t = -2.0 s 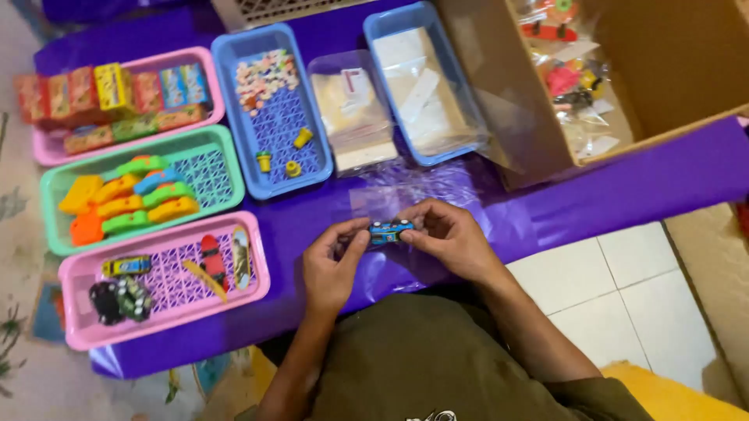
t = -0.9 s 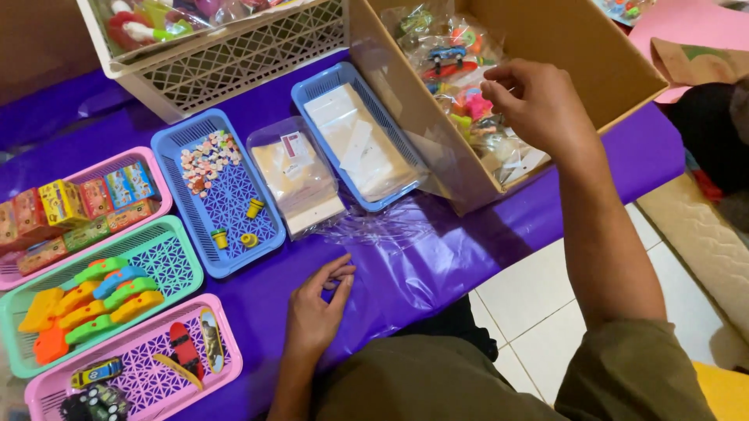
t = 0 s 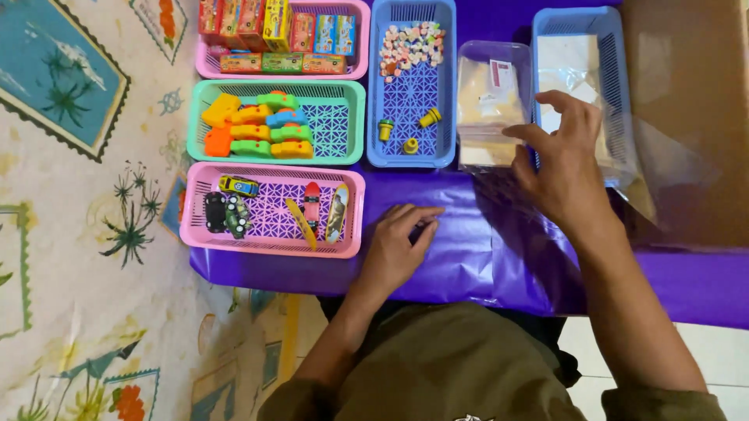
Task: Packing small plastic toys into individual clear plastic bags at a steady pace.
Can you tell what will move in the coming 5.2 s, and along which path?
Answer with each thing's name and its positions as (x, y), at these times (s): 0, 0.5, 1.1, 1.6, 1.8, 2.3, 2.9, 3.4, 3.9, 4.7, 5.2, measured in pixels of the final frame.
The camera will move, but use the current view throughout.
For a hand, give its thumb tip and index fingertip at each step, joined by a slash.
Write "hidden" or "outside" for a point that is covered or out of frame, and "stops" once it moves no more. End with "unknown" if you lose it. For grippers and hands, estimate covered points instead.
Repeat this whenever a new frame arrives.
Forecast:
clear plastic bag: hidden hidden hidden hidden (490, 124) (509, 133) (475, 211) (450, 239) (456, 238) (424, 221) (424, 221)
left hand: (435, 225)/(443, 211) (440, 223)/(446, 209) (438, 223)/(448, 210) (439, 225)/(450, 211) (442, 227)/(451, 213) (443, 228)/(452, 214) (447, 226)/(452, 218) (427, 229)/(422, 206) (436, 239)/(430, 204) (393, 225)/(399, 211) (383, 226)/(391, 216)
right hand: (525, 149)/(512, 134) (498, 142)/(493, 129) (497, 139)/(499, 139) (497, 145)/(501, 142) (493, 150)/(498, 149) (512, 148)/(515, 145) (508, 212)/(512, 204) (475, 245)/(485, 204) (473, 244)/(491, 208) (468, 238)/(466, 217) (459, 222)/(452, 215)

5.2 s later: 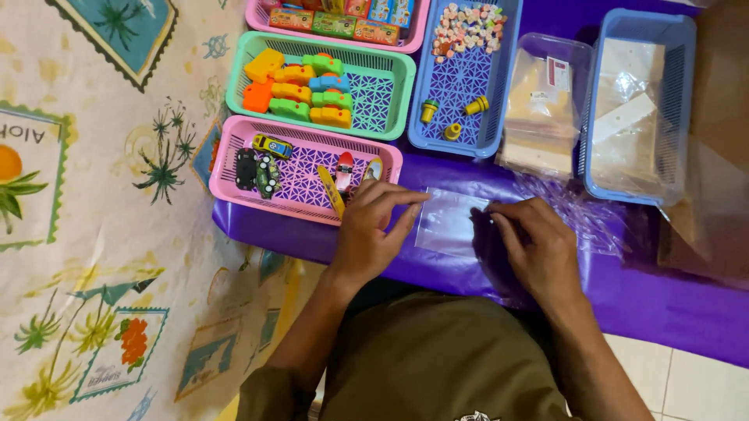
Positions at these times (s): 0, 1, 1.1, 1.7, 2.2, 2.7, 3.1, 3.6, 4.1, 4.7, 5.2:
yellow toy camera with red lens: (330, 116) (329, 117) (329, 114) (333, 107) (457, 204) (516, 248) (527, 252) (531, 257) (526, 252) (520, 257) (503, 249)
left hand: (416, 206)/(427, 196) (323, 141)/(317, 114) (325, 140)/(318, 114) (329, 137)/(309, 99) (445, 217)/(451, 184) (508, 254)/(512, 234) (517, 260)/(521, 239) (523, 283)/(525, 229) (519, 267)/(526, 224) (505, 268)/(513, 227) (494, 260)/(497, 214)
right hand: (492, 215)/(487, 207) (331, 121)/(334, 111) (330, 121)/(331, 111) (342, 108)/(340, 98) (470, 213)/(473, 191) (525, 264)/(540, 236) (539, 272)/(554, 245) (539, 271)/(556, 270) (529, 265)/(549, 232) (517, 273)/(534, 237) (499, 275)/(519, 226)

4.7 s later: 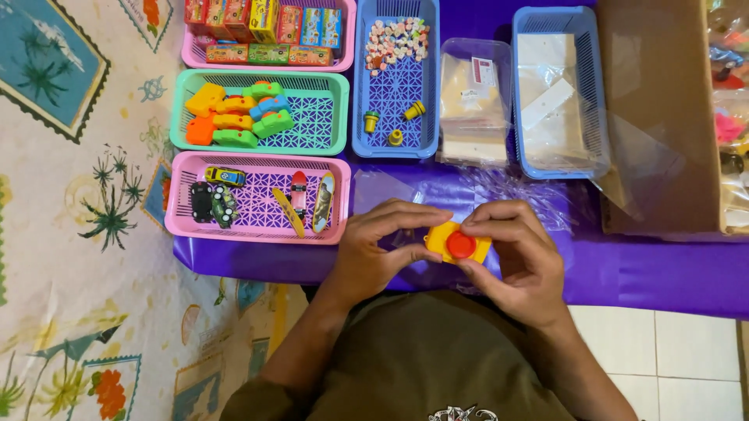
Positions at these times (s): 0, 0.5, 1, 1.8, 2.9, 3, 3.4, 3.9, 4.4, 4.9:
yellow toy camera with red lens: (459, 243) (442, 239) (333, 166) hidden (313, 113) stops
green toy camera with orange lens: (273, 123) (273, 123) (273, 123) (270, 125) (385, 188) (396, 197) (421, 199) (433, 223) stops
left hand: (446, 255)/(444, 217) (432, 250)/(429, 208) (308, 171)/(307, 165) (255, 167)/(252, 158) (386, 211)/(367, 162) (402, 224)/(387, 167) (428, 225)/(405, 180) (426, 243)/(421, 182) (437, 246)/(422, 193) (432, 238)/(415, 194)
right hand: (458, 258)/(468, 223) (445, 263)/(455, 216) (337, 171)/(331, 149) (280, 129)/(270, 110) (403, 206)/(410, 170) (408, 209)/(407, 168) (422, 213)/(425, 182) (430, 244)/(428, 216) (440, 241)/(434, 215) (433, 238)/(434, 209)

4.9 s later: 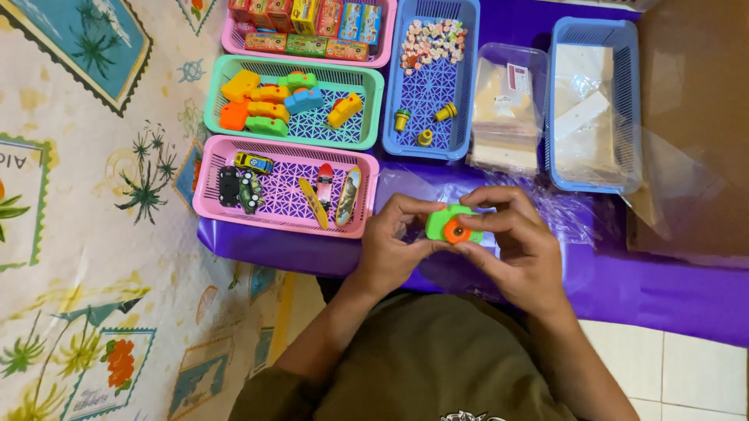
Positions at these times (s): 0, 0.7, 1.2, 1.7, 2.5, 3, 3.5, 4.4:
green toy camera with orange lens: (454, 226) (462, 225) (464, 225) (464, 230) (468, 229) (478, 226) (477, 234) (472, 234)
left hand: (455, 244)/(442, 198) (455, 245)/(441, 205) (457, 245)/(443, 205) (455, 251)/(443, 210) (460, 248)/(455, 207) (458, 233)/(463, 218) (466, 260)/(465, 217) (458, 253)/(459, 210)
right hand: (457, 244)/(462, 214) (466, 241)/(471, 212) (465, 242)/(474, 214) (482, 242)/(486, 216) (490, 231)/(491, 217) (491, 239)/(499, 233) (501, 233)/(502, 217) (491, 239)/(496, 221)

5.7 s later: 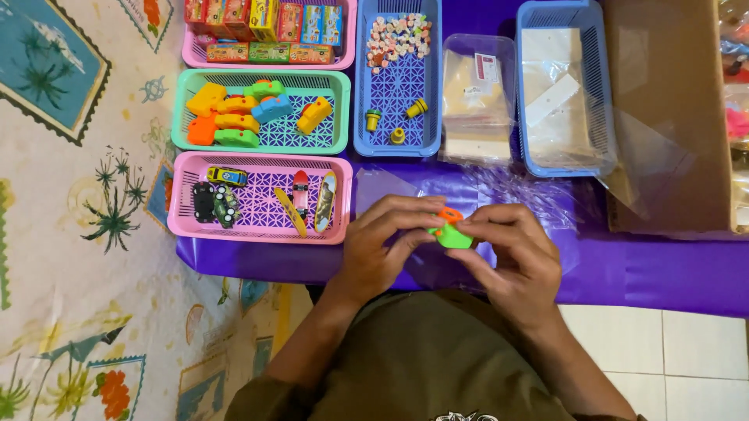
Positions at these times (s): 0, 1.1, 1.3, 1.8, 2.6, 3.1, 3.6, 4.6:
clear plastic bag: (401, 193) (401, 193) (401, 193) (401, 193) (401, 193) (401, 193) (401, 193) (425, 217)
green toy camera with orange lens: (452, 230) (468, 214) (470, 222) (472, 230) (468, 241) (457, 234) (468, 223) (474, 217)
left hand: (442, 233)/(446, 218) (478, 237)/(460, 187) (459, 230)/(452, 208) (463, 236)/(461, 219) (461, 248)/(458, 213) (451, 240)/(449, 221) (463, 233)/(456, 209) (429, 240)/(427, 228)
right hand: (450, 244)/(463, 220) (498, 224)/(491, 203) (492, 228)/(488, 204) (470, 244)/(482, 224) (493, 224)/(463, 216) (456, 251)/(467, 220) (472, 234)/(477, 214) (475, 224)/(478, 207)

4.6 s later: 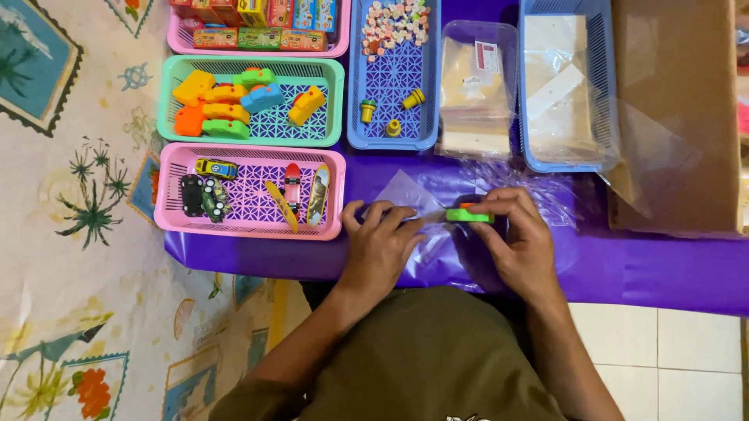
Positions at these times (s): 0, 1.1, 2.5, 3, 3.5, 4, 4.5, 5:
green toy camera with orange lens: (469, 214) (443, 232) (449, 239) (448, 234) (463, 238) (446, 225) (441, 219) (429, 207)
left hand: (423, 237)/(421, 224) (426, 226)/(422, 226) (424, 225)/(423, 220) (427, 222)/(429, 219) (425, 218)/(428, 216) (428, 220)/(430, 215) (437, 232)/(431, 206) (436, 238)/(422, 187)
right hand: (469, 222)/(473, 204) (457, 240)/(450, 242) (441, 262)/(439, 223) (446, 257)/(437, 220) (463, 256)/(457, 219) (442, 249)/(439, 213) (447, 240)/(449, 200) (440, 227)/(440, 188)

